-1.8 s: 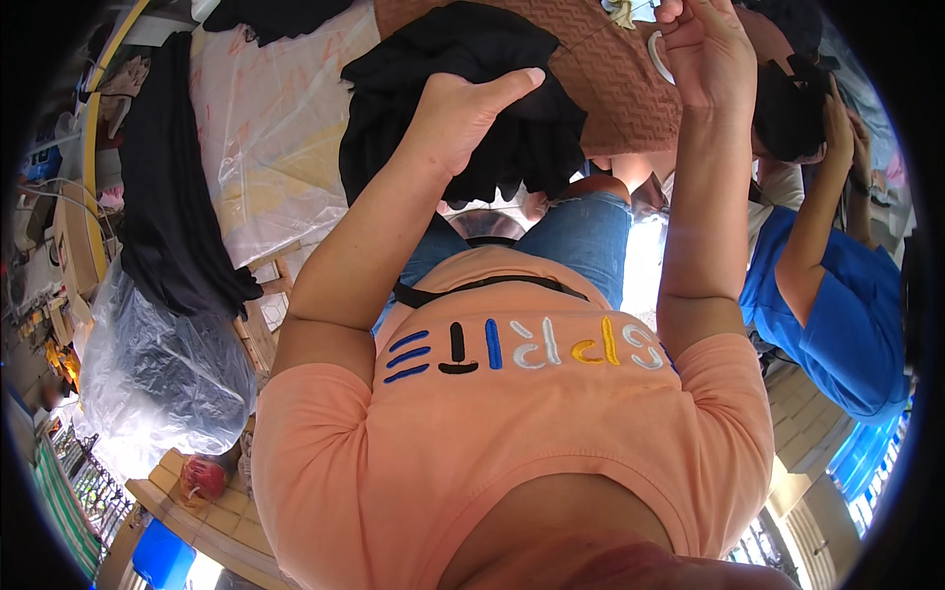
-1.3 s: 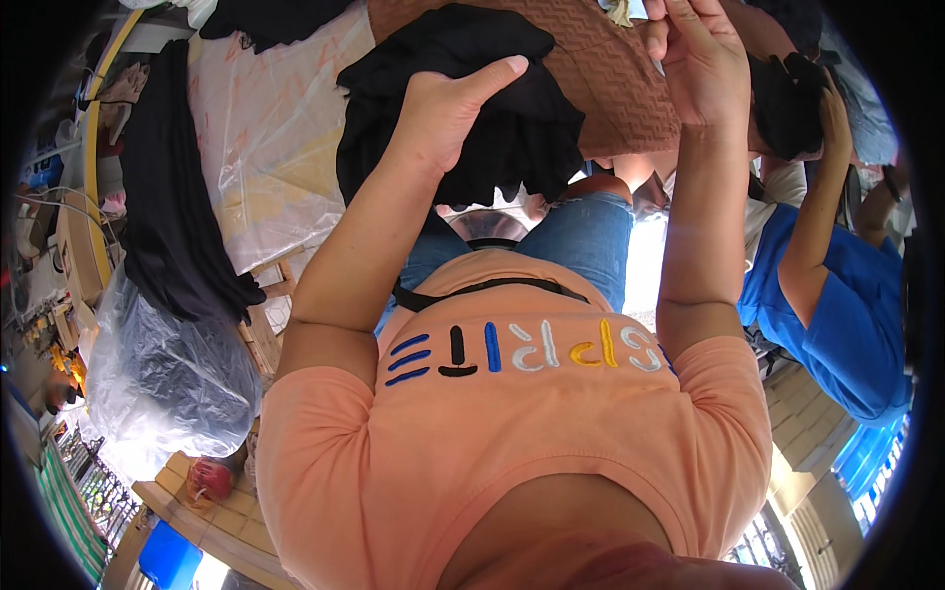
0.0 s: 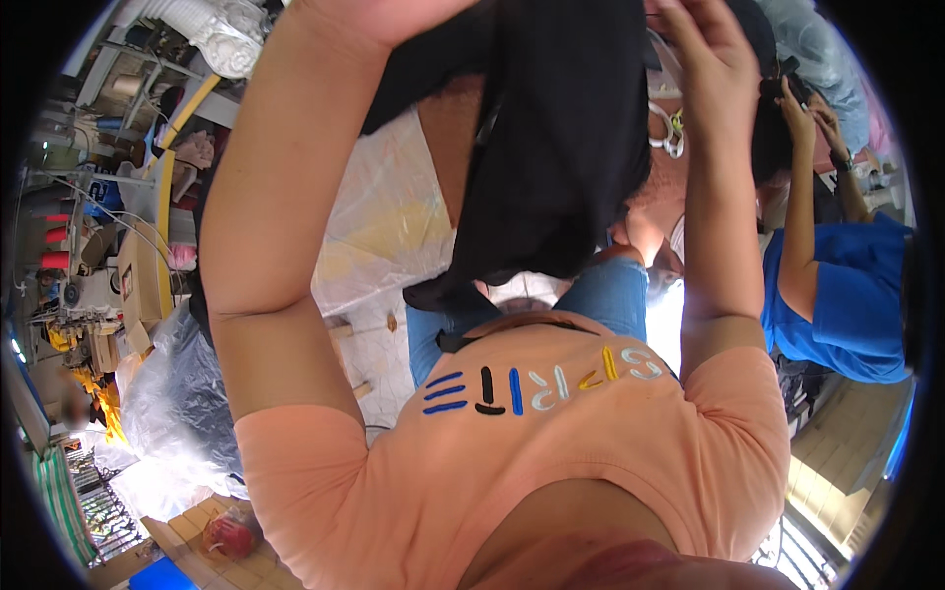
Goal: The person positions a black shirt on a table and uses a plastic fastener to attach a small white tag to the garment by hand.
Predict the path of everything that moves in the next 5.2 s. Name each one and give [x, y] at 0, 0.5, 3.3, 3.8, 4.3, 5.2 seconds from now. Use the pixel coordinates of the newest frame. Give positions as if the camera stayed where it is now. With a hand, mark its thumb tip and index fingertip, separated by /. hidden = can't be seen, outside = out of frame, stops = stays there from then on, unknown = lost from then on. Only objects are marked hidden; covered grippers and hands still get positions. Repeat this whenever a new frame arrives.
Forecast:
black shirt: [549, 133] [526, 105] [494, 186] [474, 183] [474, 183] [480, 176]
small white tag: hidden hidden [443, 167] [432, 169] [420, 172] hidden
right hand: outside [552, 113]/[585, 72] [663, 188]/[653, 179] [634, 260]/[612, 251] [554, 294]/[536, 284] [508, 165]/[507, 172]

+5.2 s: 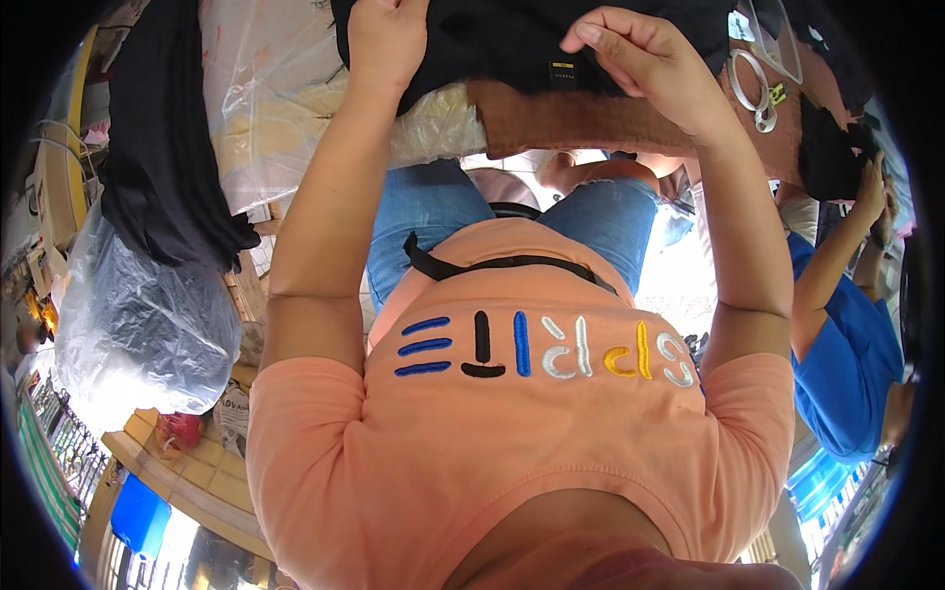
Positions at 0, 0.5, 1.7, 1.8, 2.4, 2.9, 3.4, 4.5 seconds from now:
black shirt: [524, 41] [544, 33] [539, 33] [545, 26] [583, 46] [655, 82] [639, 93] [650, 113]
small white tag: hidden hidden hidden hidden [618, 3] [606, 24] [593, 47] [571, 42]
left hand: outside outside outside outside [486, 11]/outside [565, 149]/[551, 155] [586, 91]/[590, 34] [577, 58]/[582, 38]
right hand: [584, 45]/[573, 52] [472, 36]/[472, 45] [568, 33]/[556, 25] [530, 33]/[525, 21] unknown

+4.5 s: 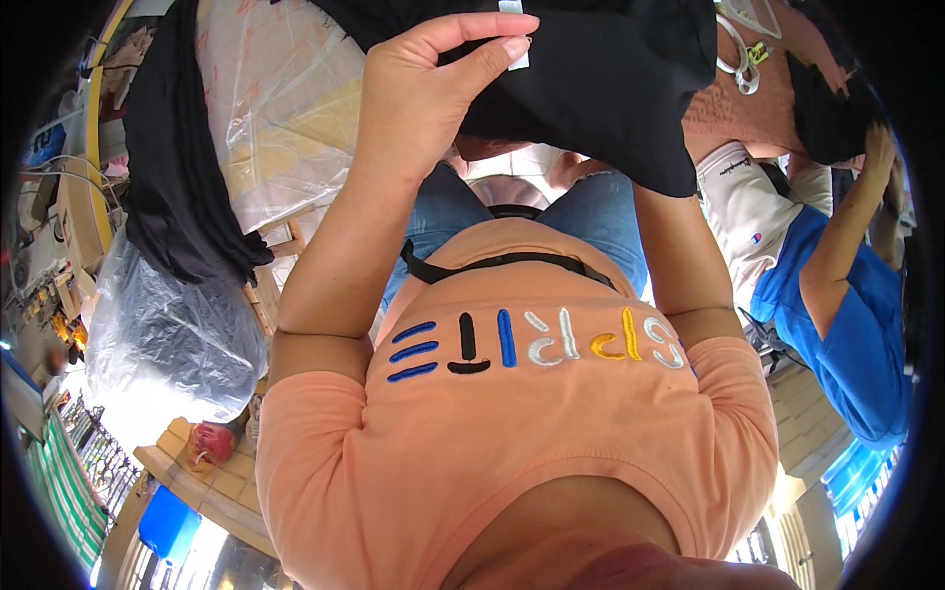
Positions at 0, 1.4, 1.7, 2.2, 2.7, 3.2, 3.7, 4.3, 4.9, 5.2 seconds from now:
black shirt: [583, 81] hidden [588, 83] [589, 83] [577, 65] [563, 66] [537, 84] stops
small white tag: [514, 34] hidden [514, 40] [513, 40] [513, 14] [508, 26] [519, 44] [518, 40] [518, 44] [511, 39]

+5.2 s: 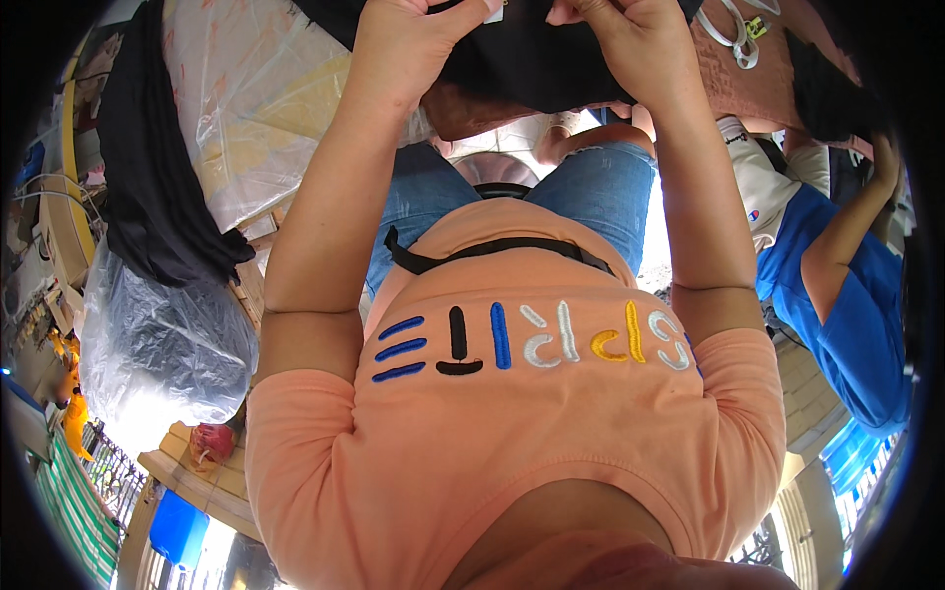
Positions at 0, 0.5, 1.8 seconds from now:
right hand: outside outside [624, 43]/[590, 25]

